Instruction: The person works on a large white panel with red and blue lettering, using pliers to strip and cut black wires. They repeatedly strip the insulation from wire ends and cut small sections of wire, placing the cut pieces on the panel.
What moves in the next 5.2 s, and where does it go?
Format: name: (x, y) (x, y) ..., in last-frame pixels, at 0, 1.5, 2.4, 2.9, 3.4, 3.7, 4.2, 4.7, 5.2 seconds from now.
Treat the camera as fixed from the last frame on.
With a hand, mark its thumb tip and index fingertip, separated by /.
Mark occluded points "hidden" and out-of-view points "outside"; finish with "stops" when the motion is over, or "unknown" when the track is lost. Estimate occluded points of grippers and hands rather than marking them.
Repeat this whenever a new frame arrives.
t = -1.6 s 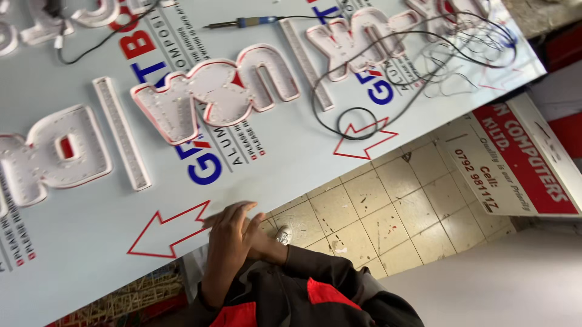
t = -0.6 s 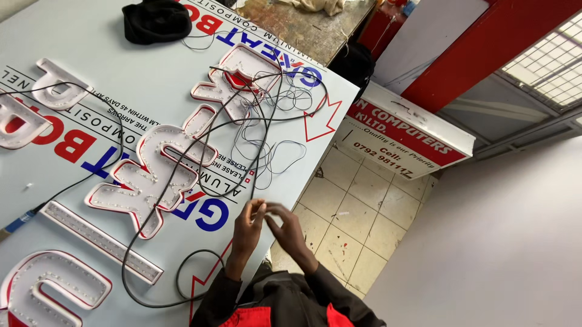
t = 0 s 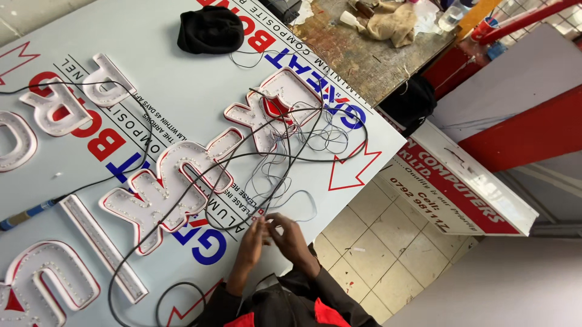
thin blue-grey tangled wire: (286, 168) (289, 164) (284, 173) (287, 177) (280, 172) (282, 179) (294, 175) (309, 186) (307, 188)
left hand: (262, 219)/(268, 217) (275, 198)/(257, 195) (218, 210)/(215, 207) (194, 220)/(186, 217) (255, 205)/(259, 198) (215, 233)/(218, 222) (252, 203)/(244, 193) (305, 194)/(291, 169) (302, 190)/(289, 174)
right hand: (265, 225)/(262, 219) (303, 224)/(292, 211) (330, 145)/(328, 150) (332, 132)/(338, 120) (274, 154)/(268, 145) (280, 151)/(275, 145) (339, 145)/(339, 140) (304, 191)/(313, 164) (320, 209)/(321, 169)

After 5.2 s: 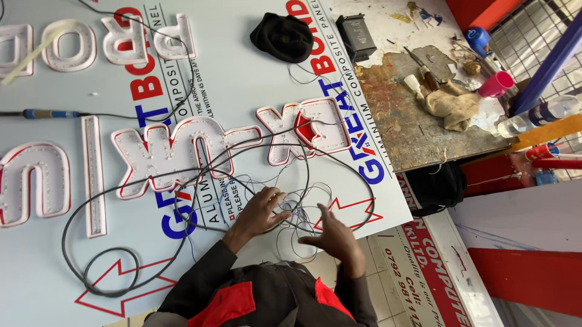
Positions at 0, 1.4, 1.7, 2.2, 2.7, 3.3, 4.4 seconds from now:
thin blue-grey tangled wire: (298, 215) (287, 204) (335, 207) (334, 201) (340, 198) (293, 167) (313, 178)
thick black cable: (202, 173) (226, 160) (205, 167) (197, 170) (200, 168) (200, 169) (182, 172)
left hand: (290, 215)/(287, 194) (273, 149)/(270, 134) (299, 230)/(285, 222) (284, 239)/(279, 236) (284, 238)/(276, 236) (208, 180)/(216, 175) (154, 190)/(132, 185)
right hand: (297, 242)/(318, 205) (300, 224)/(305, 229) (412, 213)/(403, 216) (427, 196)/(415, 191) (437, 209)/(428, 200) (318, 211)/(332, 201) (354, 147)/(345, 148)

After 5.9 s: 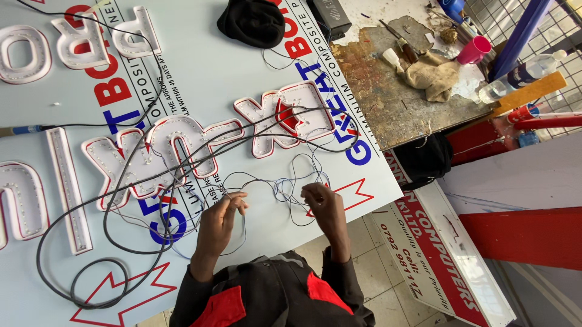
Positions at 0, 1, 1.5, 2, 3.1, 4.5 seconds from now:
thin blue-grey tangled wire: (286, 189) (274, 190) (280, 188) (286, 201) (263, 191) (236, 219)
left hand: (236, 200)/(247, 197) (237, 201)/(246, 198) (266, 182)/(273, 175) (225, 182)/(260, 186) (170, 192)/(168, 184) (214, 216)/(224, 225)
right hand: (304, 195)/(302, 188) (308, 182)/(304, 193) (288, 183)/(285, 191) (325, 172)/(314, 182) unknown

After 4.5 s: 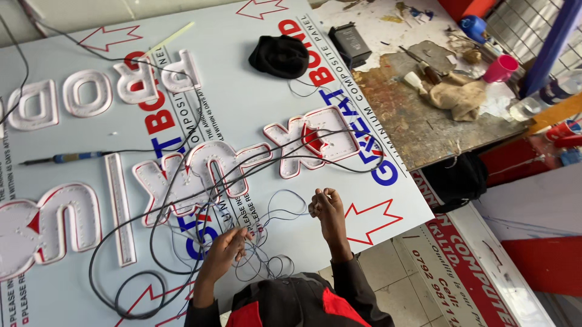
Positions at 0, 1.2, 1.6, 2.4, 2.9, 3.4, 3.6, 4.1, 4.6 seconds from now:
thin blue-grey tangled wire: (264, 236) (216, 214) (209, 238) (194, 223) (198, 229) (187, 229) (186, 234) (201, 232) (200, 229)
left hand: (244, 232)/(252, 241) (134, 248)/(136, 236) (37, 307)/(32, 301) (222, 210)/(225, 203) (224, 219)/(221, 212) (217, 220)/(222, 213) (206, 220)/(212, 212) (209, 222)/(213, 215) (252, 237)/(241, 215)
right hand: (319, 190)/(324, 197) (417, 163)/(411, 168) (414, 159)/(404, 167) (305, 171)/(310, 161) (242, 218)/(236, 217) (261, 207)/(257, 211) (266, 212)/(263, 210) (276, 205)/(269, 203) (260, 236)/(257, 229)

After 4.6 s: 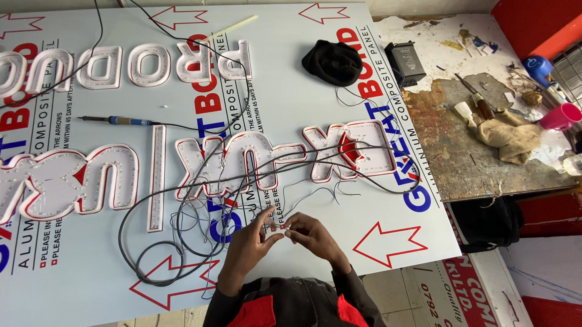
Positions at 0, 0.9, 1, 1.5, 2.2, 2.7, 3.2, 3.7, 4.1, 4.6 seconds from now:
thin blue-grey tangled wire: (232, 213) (227, 220) (230, 223) (224, 222) (219, 216) (231, 221) (243, 224) (238, 232) (274, 207) (332, 204)
left hand: (279, 233)/(272, 210) (155, 205)/(153, 206) (117, 211)/(117, 219) (125, 218)/(131, 221) (177, 213)/(173, 203) (160, 220)/(165, 223) (194, 230)/(188, 217) (273, 248)/(274, 254) (335, 223)/(337, 217) (394, 229)/(389, 230)
right hand: (286, 234)/(284, 226) (343, 207)/(352, 204) (344, 214)/(357, 212) (389, 179)/(387, 193) (245, 230)/(243, 243) (401, 174)/(400, 200) (303, 236)/(300, 245) (300, 248)/(297, 249) (363, 218)/(366, 221) (412, 220)/(408, 226)

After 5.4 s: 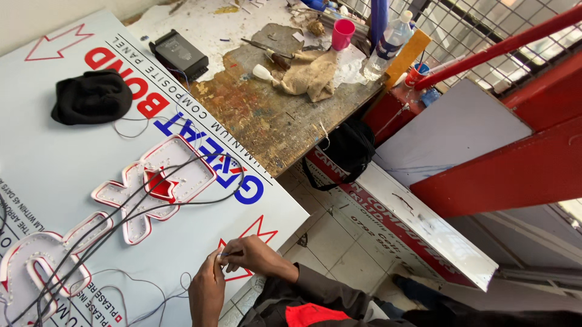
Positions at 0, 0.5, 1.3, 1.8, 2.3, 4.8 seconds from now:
thin blue-grey tangled wire: (123, 295) (130, 292) (180, 249) (138, 306) (131, 311) (209, 219)
left hand: (219, 263)/(220, 252) (226, 259)/(237, 253) (260, 169)/(258, 169) (261, 167)/(263, 175) (261, 172)/(267, 179) unknown
right hand: (222, 261)/(223, 262) (228, 242)/(228, 242) (262, 158)/(259, 160) (258, 166)/(258, 168) (257, 167)/(263, 173) (269, 182)/(269, 183)

